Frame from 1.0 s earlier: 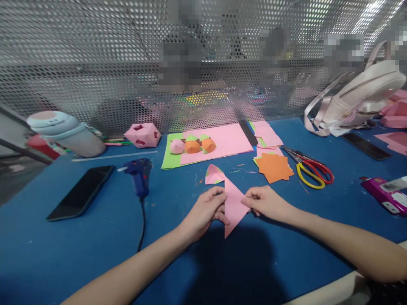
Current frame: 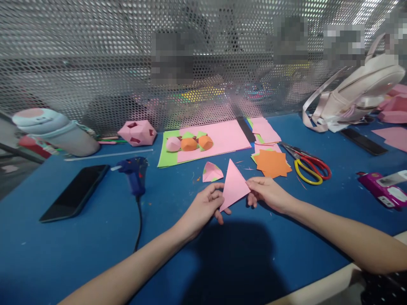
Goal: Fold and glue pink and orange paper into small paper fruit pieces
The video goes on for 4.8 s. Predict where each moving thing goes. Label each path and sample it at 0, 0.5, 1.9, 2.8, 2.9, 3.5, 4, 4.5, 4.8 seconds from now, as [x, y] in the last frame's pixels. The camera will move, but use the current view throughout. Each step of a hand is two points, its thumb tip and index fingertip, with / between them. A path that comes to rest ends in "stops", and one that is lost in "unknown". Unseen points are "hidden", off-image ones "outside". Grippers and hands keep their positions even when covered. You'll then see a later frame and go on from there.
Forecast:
pink paper square: [233, 186] [235, 185] [235, 194] [231, 198] stops
left hand: [228, 197]/[228, 187] [230, 200]/[227, 185] [216, 190]/[219, 194] [216, 191]/[218, 195] stops
right hand: [246, 182]/[246, 191] [243, 189]/[247, 197] [247, 186]/[246, 187] [243, 200]/[235, 198] [244, 201]/[236, 199] [244, 205]/[238, 205] [246, 208]/[240, 208] stops

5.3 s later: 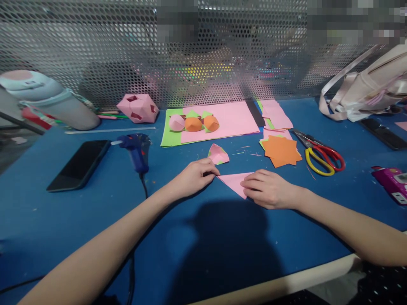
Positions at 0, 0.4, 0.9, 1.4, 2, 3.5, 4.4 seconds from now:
left hand: [214, 174]/[222, 177] [227, 185]/[234, 185] [219, 175]/[222, 179] [226, 181]/[232, 182] [228, 186]/[230, 185] [236, 187]/[228, 177] [243, 188]/[247, 188]
right hand: [253, 197]/[246, 194] [253, 200]/[246, 195] [253, 199]/[247, 195] [254, 200]/[247, 195] [254, 199]/[248, 195] [259, 175]/[256, 168] [243, 184]/[249, 192]

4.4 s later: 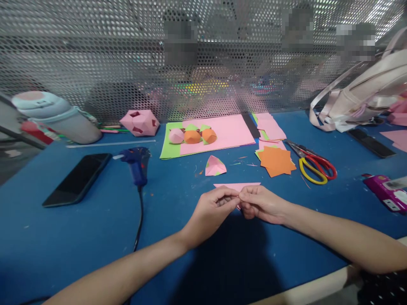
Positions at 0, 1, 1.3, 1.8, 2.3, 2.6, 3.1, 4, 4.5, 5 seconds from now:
pink paper square: [238, 189] [237, 192] [237, 192] [238, 194] [238, 193] [238, 198] [235, 192] [236, 193] [239, 193] [238, 199]
left hand: [239, 199]/[243, 199] [229, 190]/[227, 204] [254, 241]/[254, 245] [229, 190]/[230, 173] [223, 189]/[231, 185] [228, 194]/[233, 189] [226, 186]/[226, 179] [228, 194]/[231, 185] [227, 187]/[226, 189] [220, 188]/[225, 191]
right hand: [239, 195]/[246, 203] [245, 191]/[256, 197] [255, 180]/[253, 176] [249, 182]/[243, 183] [248, 185]/[243, 184] [247, 186]/[242, 185] [246, 188]/[245, 170] [246, 188]/[247, 167] [250, 190]/[241, 174] [251, 193]/[236, 184]

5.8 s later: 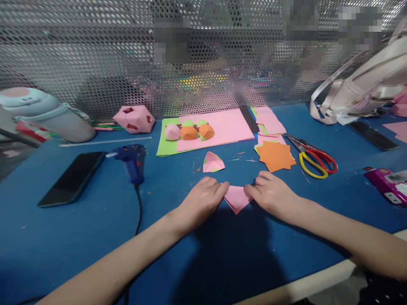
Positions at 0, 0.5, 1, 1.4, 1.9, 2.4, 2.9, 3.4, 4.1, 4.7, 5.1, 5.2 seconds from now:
pink paper square: [237, 197] [237, 194] [235, 188] [235, 192] [236, 199] [236, 202] [236, 201] [235, 195] stops
left hand: [222, 193]/[226, 190] [223, 186]/[225, 184] [226, 187]/[227, 175] [222, 189]/[230, 183] [219, 192]/[233, 189] [225, 194]/[230, 193] [221, 195]/[223, 195] [225, 186]/[218, 195] [229, 185]/[233, 181] [229, 191]/[233, 176] [230, 193]/[233, 183] [229, 193]/[233, 184]
right hand: [253, 189]/[250, 190] [247, 189]/[244, 184] [246, 185]/[242, 178] [247, 184]/[239, 176] [248, 187]/[233, 184] [243, 192]/[232, 187] [247, 188]/[241, 185] [246, 184]/[242, 170] [242, 185]/[242, 176] [244, 182]/[244, 176] [244, 181]/[241, 175] [244, 182]/[241, 174]

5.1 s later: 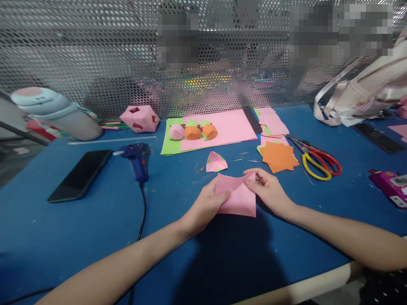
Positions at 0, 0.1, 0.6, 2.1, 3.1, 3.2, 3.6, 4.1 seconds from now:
pink paper square: [237, 194] [238, 195] [239, 197] [241, 208] [239, 207] stops
left hand: [233, 193]/[236, 182] [232, 193]/[236, 183] [230, 189]/[237, 184] [238, 196]/[239, 204] [236, 193]/[239, 198] [235, 192]/[241, 195] [234, 192]/[237, 198] [235, 192]/[232, 203]
right hand: [247, 181]/[244, 175] [247, 181]/[244, 174] [247, 180]/[251, 182] [241, 196]/[239, 194] [240, 197]/[238, 189] [240, 198]/[240, 192] [242, 195]/[245, 197] [242, 192]/[242, 199]

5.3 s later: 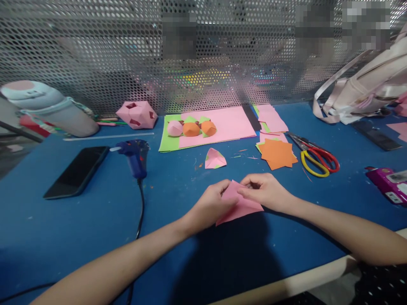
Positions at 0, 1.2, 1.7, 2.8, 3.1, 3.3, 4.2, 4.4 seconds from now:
pink paper square: [238, 203] [238, 203] [235, 197] [236, 198] [235, 198] [236, 199] [235, 194] [235, 194]
left hand: [235, 197]/[235, 197] [234, 191]/[238, 192] [230, 191]/[239, 189] [236, 189]/[237, 189] [236, 189]/[238, 189] [235, 190]/[239, 191] [232, 184]/[237, 180] [233, 182]/[238, 181]
right hand: [241, 191]/[241, 192] [245, 189]/[237, 192] [249, 195]/[239, 195] [246, 195]/[236, 196] [243, 191]/[239, 192] [242, 190]/[240, 191] [242, 186]/[242, 188] [242, 186]/[242, 188]

